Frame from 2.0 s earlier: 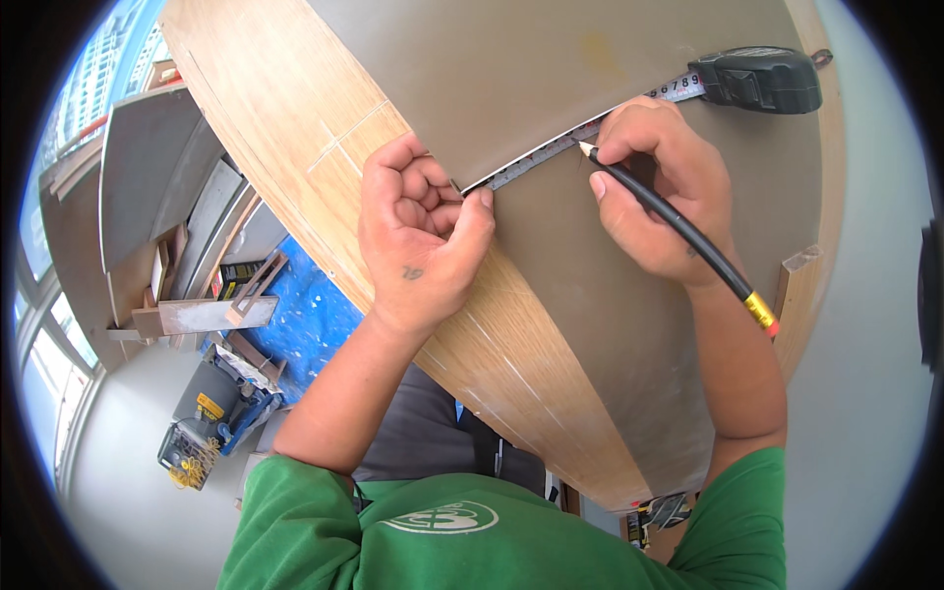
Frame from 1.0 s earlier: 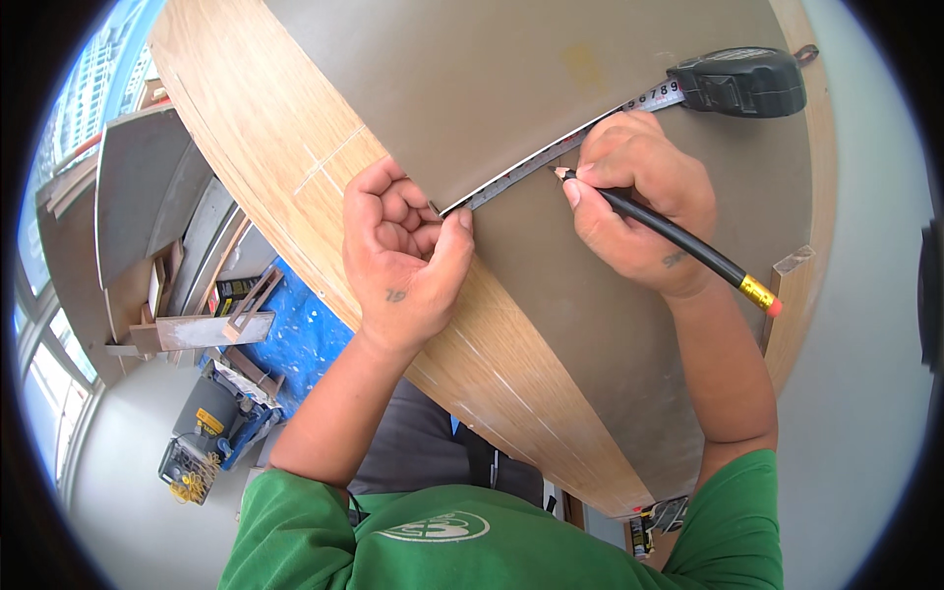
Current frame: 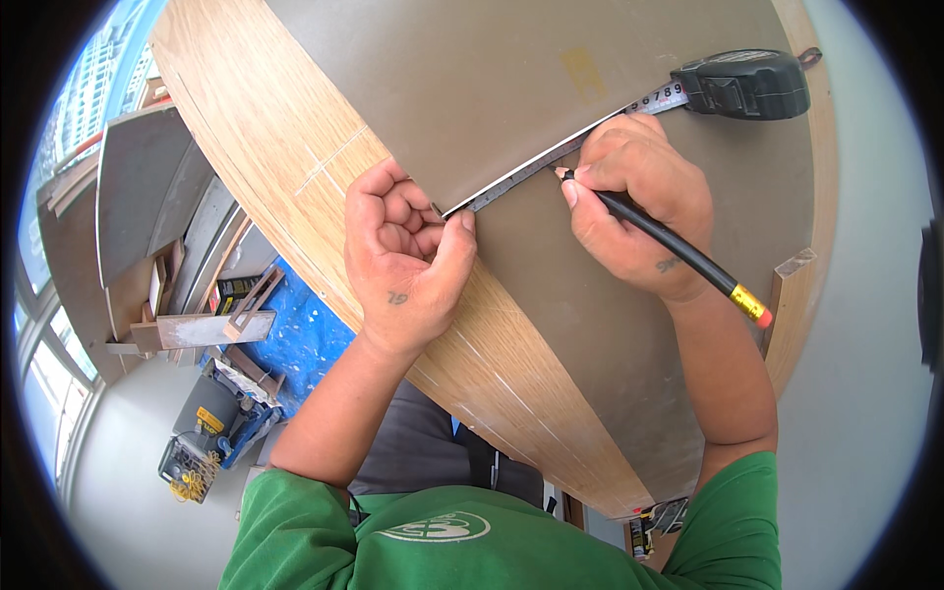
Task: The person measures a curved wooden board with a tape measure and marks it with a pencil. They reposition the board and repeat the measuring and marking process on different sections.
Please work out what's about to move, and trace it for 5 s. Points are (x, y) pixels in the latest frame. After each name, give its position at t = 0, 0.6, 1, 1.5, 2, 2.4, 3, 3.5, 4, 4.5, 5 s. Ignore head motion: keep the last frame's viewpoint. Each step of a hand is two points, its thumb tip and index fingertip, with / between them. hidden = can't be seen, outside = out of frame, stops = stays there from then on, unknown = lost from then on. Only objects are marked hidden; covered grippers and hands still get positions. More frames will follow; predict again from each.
black tape measure: (743, 86) (745, 86) (744, 84) (744, 81) (740, 93) (754, 120) (621, 468) (647, 480) (596, 485) (630, 494) (634, 507)
black pencil with eraser: (673, 240) (687, 232) (677, 232) (669, 235) (898, 331) (791, 192) (648, 498) (642, 498) (633, 502) (626, 505) (623, 528)
narrow wooden plank with holes: (789, 305) (789, 305) (789, 305) (789, 305) (789, 305) (789, 305) (789, 305) (789, 305) (789, 305) (789, 305) (735, 397)
right hand: (576, 189)/(594, 196) (584, 184)/(608, 192) (579, 185)/(600, 191) (580, 180)/(589, 187) (807, 153)/(828, 113) (738, 154)/(774, 102) (604, 474)/(649, 458) (652, 482)/(645, 486) (602, 493)/(588, 498) (635, 501)/(632, 507) (645, 516)/(641, 508)

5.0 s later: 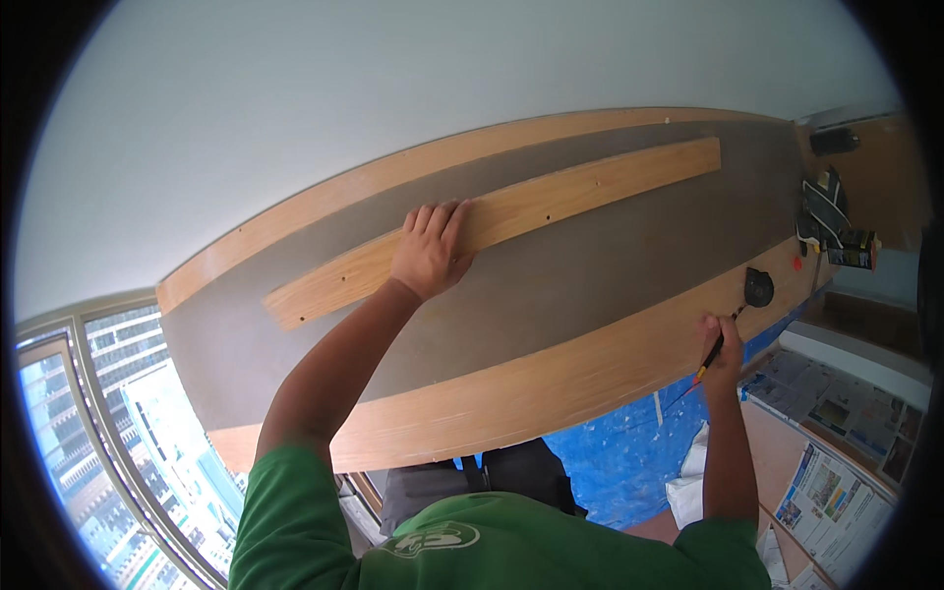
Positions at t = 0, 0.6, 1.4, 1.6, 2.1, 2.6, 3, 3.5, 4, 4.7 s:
black pencil with eraser: (712, 353) (514, 383) (401, 415) (400, 414) (389, 421) (396, 424) (384, 408) (396, 418) (396, 421) (381, 407)
narrow wooden plank with holes: (499, 215) (384, 434) (312, 421) (323, 426) (308, 431) (319, 443) (304, 422) (309, 430) (311, 431) (297, 421)
left hand: (465, 256)/(462, 201) (347, 477)/(326, 441) (208, 424)/(200, 431) (202, 432)/(206, 432) (190, 439)/(197, 436) (202, 450)/(211, 447) (187, 436)/(195, 431) (190, 462)/(194, 435) (190, 466)/(195, 434) (183, 453)/(190, 434)
right hand: (703, 317)/(701, 315) (515, 411)/(481, 360) (409, 430)/(373, 394) (405, 433)/(371, 395) (398, 433)/(360, 397) (407, 437)/(369, 402) (397, 420)/(357, 386) (407, 434)/(370, 394) (406, 437)/(370, 397) (393, 422)/(355, 383)

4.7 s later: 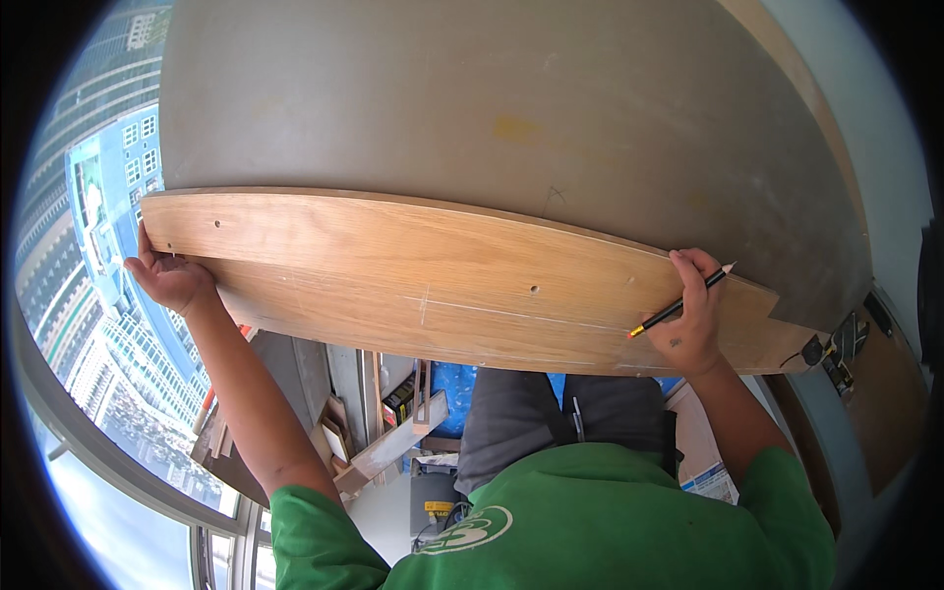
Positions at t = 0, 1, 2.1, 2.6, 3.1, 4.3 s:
narrow wooden plank with holes: (475, 248) (471, 242) (475, 237) (473, 237) (444, 233) (381, 203)
left hand: (124, 267)/(145, 219) (130, 251)/(146, 224) (124, 255)/(145, 216) (122, 257)/(142, 221) (132, 256)/(151, 216) (162, 226)/(163, 211)

